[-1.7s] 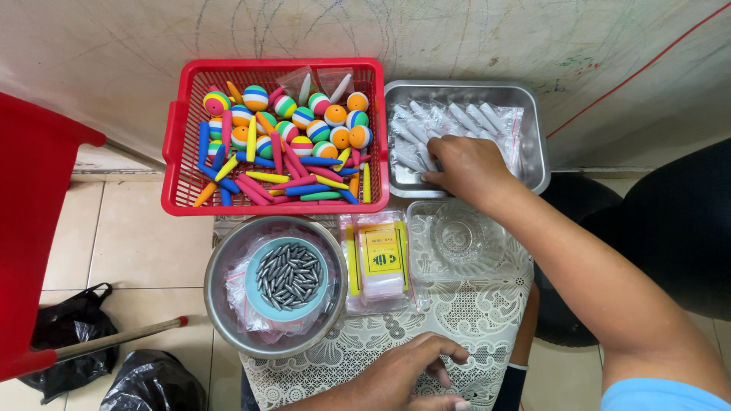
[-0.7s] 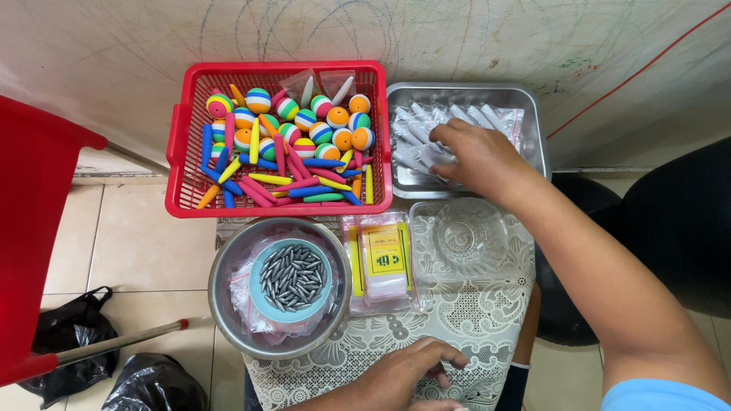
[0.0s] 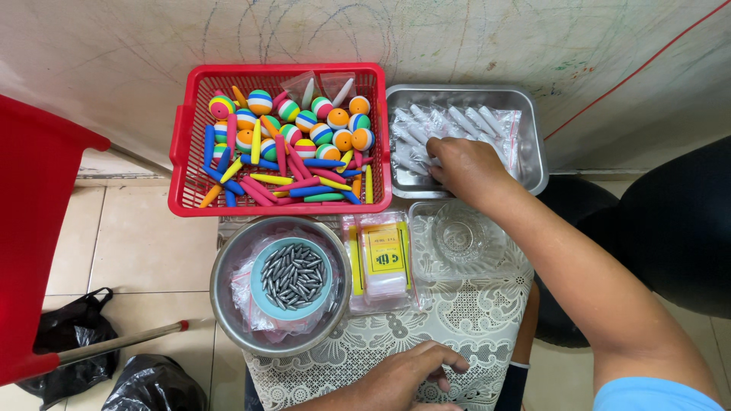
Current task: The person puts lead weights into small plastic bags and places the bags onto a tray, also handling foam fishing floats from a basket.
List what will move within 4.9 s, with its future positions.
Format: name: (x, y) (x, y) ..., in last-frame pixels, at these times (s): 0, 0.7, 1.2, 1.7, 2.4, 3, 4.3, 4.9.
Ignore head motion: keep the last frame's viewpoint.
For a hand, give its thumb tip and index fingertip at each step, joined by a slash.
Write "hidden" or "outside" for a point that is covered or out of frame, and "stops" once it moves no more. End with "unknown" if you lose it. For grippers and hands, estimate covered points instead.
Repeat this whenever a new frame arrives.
small lead weight: hidden (473, 177) (456, 356) (463, 370) (458, 230) hidden hidden hidden
left hand: outside/(464, 369) outside/(428, 378) outside/(396, 409) (234, 304)/(229, 302) (250, 295)/(252, 289) (259, 288)/(258, 282) stops
right hand: (435, 170)/(438, 160) (470, 186)/(479, 179) (428, 339)/(432, 341) (434, 355)/(435, 356) (436, 226)/(437, 223) (379, 169)/(389, 167) (355, 171)/(378, 163) (354, 165)/(357, 158)

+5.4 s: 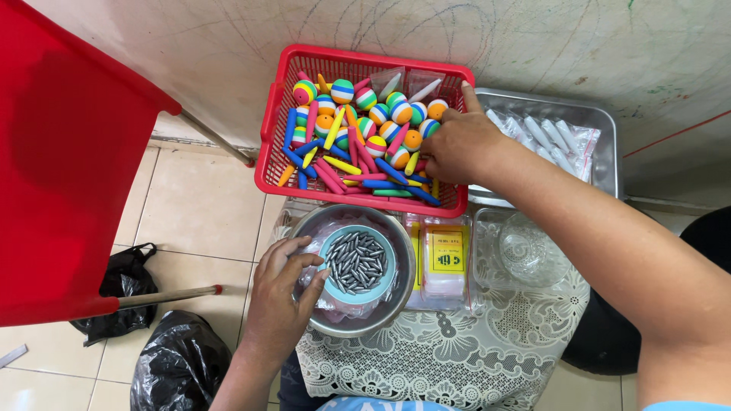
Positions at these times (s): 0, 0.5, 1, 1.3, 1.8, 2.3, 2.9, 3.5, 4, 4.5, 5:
white foam fishing float: hidden hidden (427, 153) (435, 126) (479, 181) (448, 216) (374, 263) (363, 279) stops
left hand: (325, 273)/(320, 262) (325, 273)/(321, 262) (325, 271)/(321, 260) (295, 256)/(286, 241) (288, 175)/(265, 151) (289, 176)/(265, 150) (304, 275)/(293, 272) (325, 289)/(302, 280) (323, 284)/(311, 282) (309, 268)/(305, 263) (288, 260)/(292, 259)
right hand: (425, 165)/(430, 163) (432, 164)/(440, 169) (434, 152)/(426, 148) (435, 149)/(433, 135) (476, 186)/(485, 169) (445, 239)/(449, 217) (387, 275)/(388, 253) (398, 348)/(401, 326) (398, 345)/(398, 332) stops

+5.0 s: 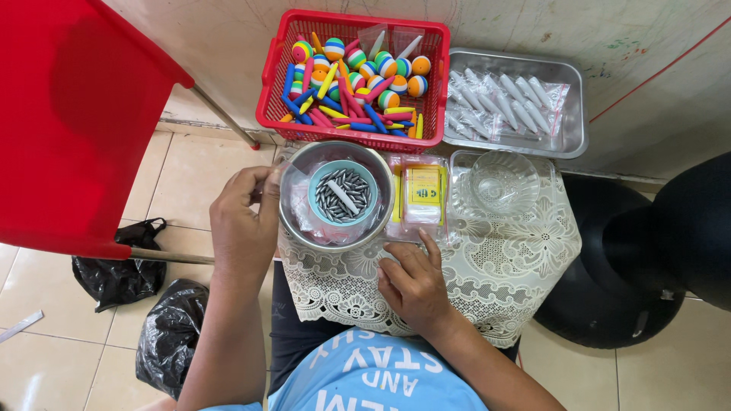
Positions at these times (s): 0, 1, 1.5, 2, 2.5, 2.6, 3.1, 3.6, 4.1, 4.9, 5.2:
small clear zip bag: (292, 183) (372, 258) (383, 248) (388, 255) (390, 250) (391, 252) (388, 253) (395, 230) (384, 235) (409, 230) (411, 245)
left hand: (276, 171)/(280, 174) (381, 244)/(389, 236) (381, 244)/(383, 235) (385, 253)/(390, 250) (381, 245)/(383, 240) (383, 246)/(387, 245) (398, 257)/(398, 243) (393, 236)/(395, 229) (385, 250)/(386, 232) (414, 259)/(409, 209) (424, 266)/(425, 219)
right hand: (379, 270)/(380, 266) (386, 256)/(392, 230) (394, 244)/(393, 230) (399, 251)/(397, 248) (408, 240)/(402, 245) (414, 236)/(403, 252) (412, 226)/(409, 250) (424, 240)/(422, 227) (415, 238)/(406, 241) (404, 247)/(401, 252) (413, 253)/(406, 256)

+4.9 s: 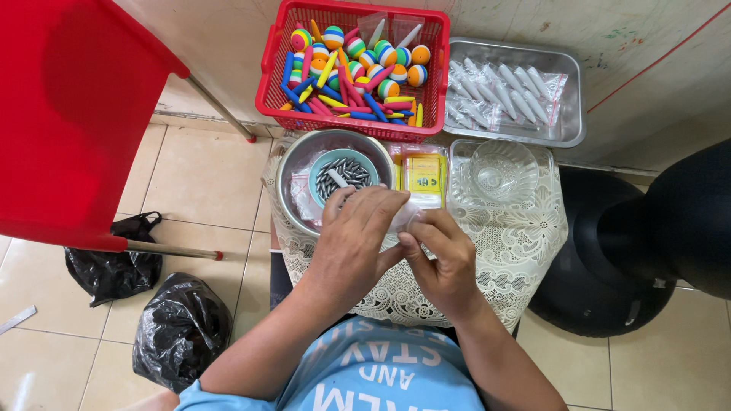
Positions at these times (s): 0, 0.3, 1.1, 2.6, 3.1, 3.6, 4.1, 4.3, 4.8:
white foam fishing float: (342, 183) (342, 183) (342, 183) (342, 183) (338, 185) (353, 175) (395, 216) (406, 223) (395, 237)
small clear zip bag: (408, 215) (410, 229) (410, 233) (272, 213) (276, 214) (286, 214) (328, 220) (350, 225) (380, 241)
left hand: (413, 244)/(408, 193) (423, 251)/(424, 203) (426, 245)/(417, 210) (299, 215)/(271, 192) (305, 217)/(274, 192) (313, 215)/(286, 191) (355, 225)/(330, 192) (374, 236)/(356, 199) (403, 249)/(391, 213)
right hand: (404, 231)/(400, 237) (413, 237)/(406, 241) (448, 250)/(437, 232) (373, 230)/(376, 212) (318, 225)/(337, 201) (344, 208)/(348, 190) (411, 231)/(414, 223) (425, 240)/(429, 228) (419, 245)/(416, 235)

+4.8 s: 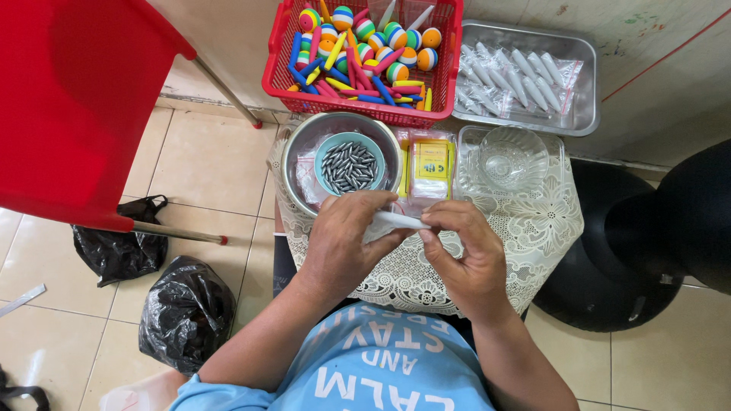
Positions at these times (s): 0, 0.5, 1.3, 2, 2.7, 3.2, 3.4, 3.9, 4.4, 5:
white foam fishing float: (402, 220) (395, 223) (393, 218) (387, 222) (390, 228) (388, 248) (390, 248) hidden hidden hidden
small clear zip bag: (386, 224) (398, 221) (407, 216) (403, 216) (399, 224) (393, 241) (394, 239) (404, 237) stops
left hand: (409, 233)/(398, 196) (415, 239)/(399, 183) (400, 226)/(395, 210) (394, 218)/(394, 214) (396, 230)/(392, 201) (402, 218)/(407, 223) (398, 221)/(399, 213) (409, 236)/(409, 231) stops
right hand: (426, 229)/(423, 219) (416, 230)/(418, 224) (421, 234)/(424, 232) (421, 234)/(417, 231) (415, 230)/(412, 231) (407, 246)/(401, 247) (414, 246)/(405, 248) (411, 242)/(411, 238) (411, 242)/(412, 240) (411, 246)/(408, 244)

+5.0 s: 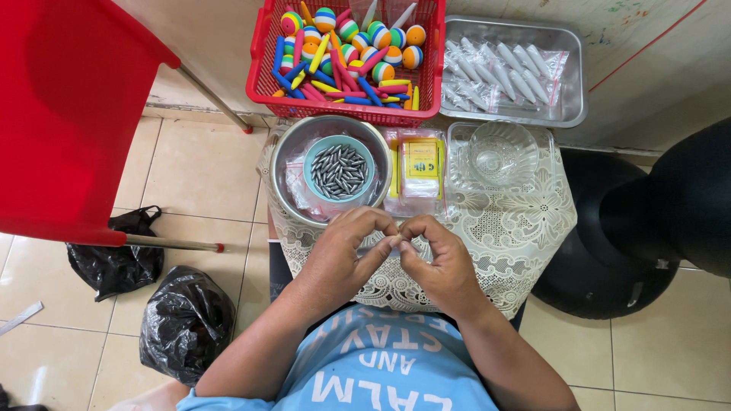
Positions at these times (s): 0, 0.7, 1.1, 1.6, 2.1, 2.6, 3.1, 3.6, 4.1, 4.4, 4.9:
white foam fishing float: hidden (383, 249) (378, 242) (384, 226) (387, 228) (391, 233) (392, 234) (393, 236) (391, 235) (391, 229) (379, 220)
small clear zip bag: (395, 239) (385, 244) (378, 235) (392, 223) (401, 222) (400, 234) (398, 235) (403, 237) (403, 238) (398, 227) (392, 223)
left hand: (398, 238)/(397, 237) (383, 237)/(387, 237) (388, 242)/(383, 203) (395, 234)/(389, 218) (401, 235)/(399, 255) (404, 239)/(408, 258) (386, 227)/(389, 239) (404, 242)/(401, 252) (403, 242)/(399, 249) (395, 237)/(392, 231) (398, 227)/(392, 216)
right hand: (402, 248)/(400, 246) (393, 251)/(391, 253) (407, 239)/(406, 237) (406, 233)/(404, 235) (406, 232)/(397, 230) (407, 232)/(388, 229) (409, 232)/(389, 228) (408, 234)/(389, 228) (405, 234)/(387, 225) (406, 233)/(389, 214) (395, 234)/(390, 226)

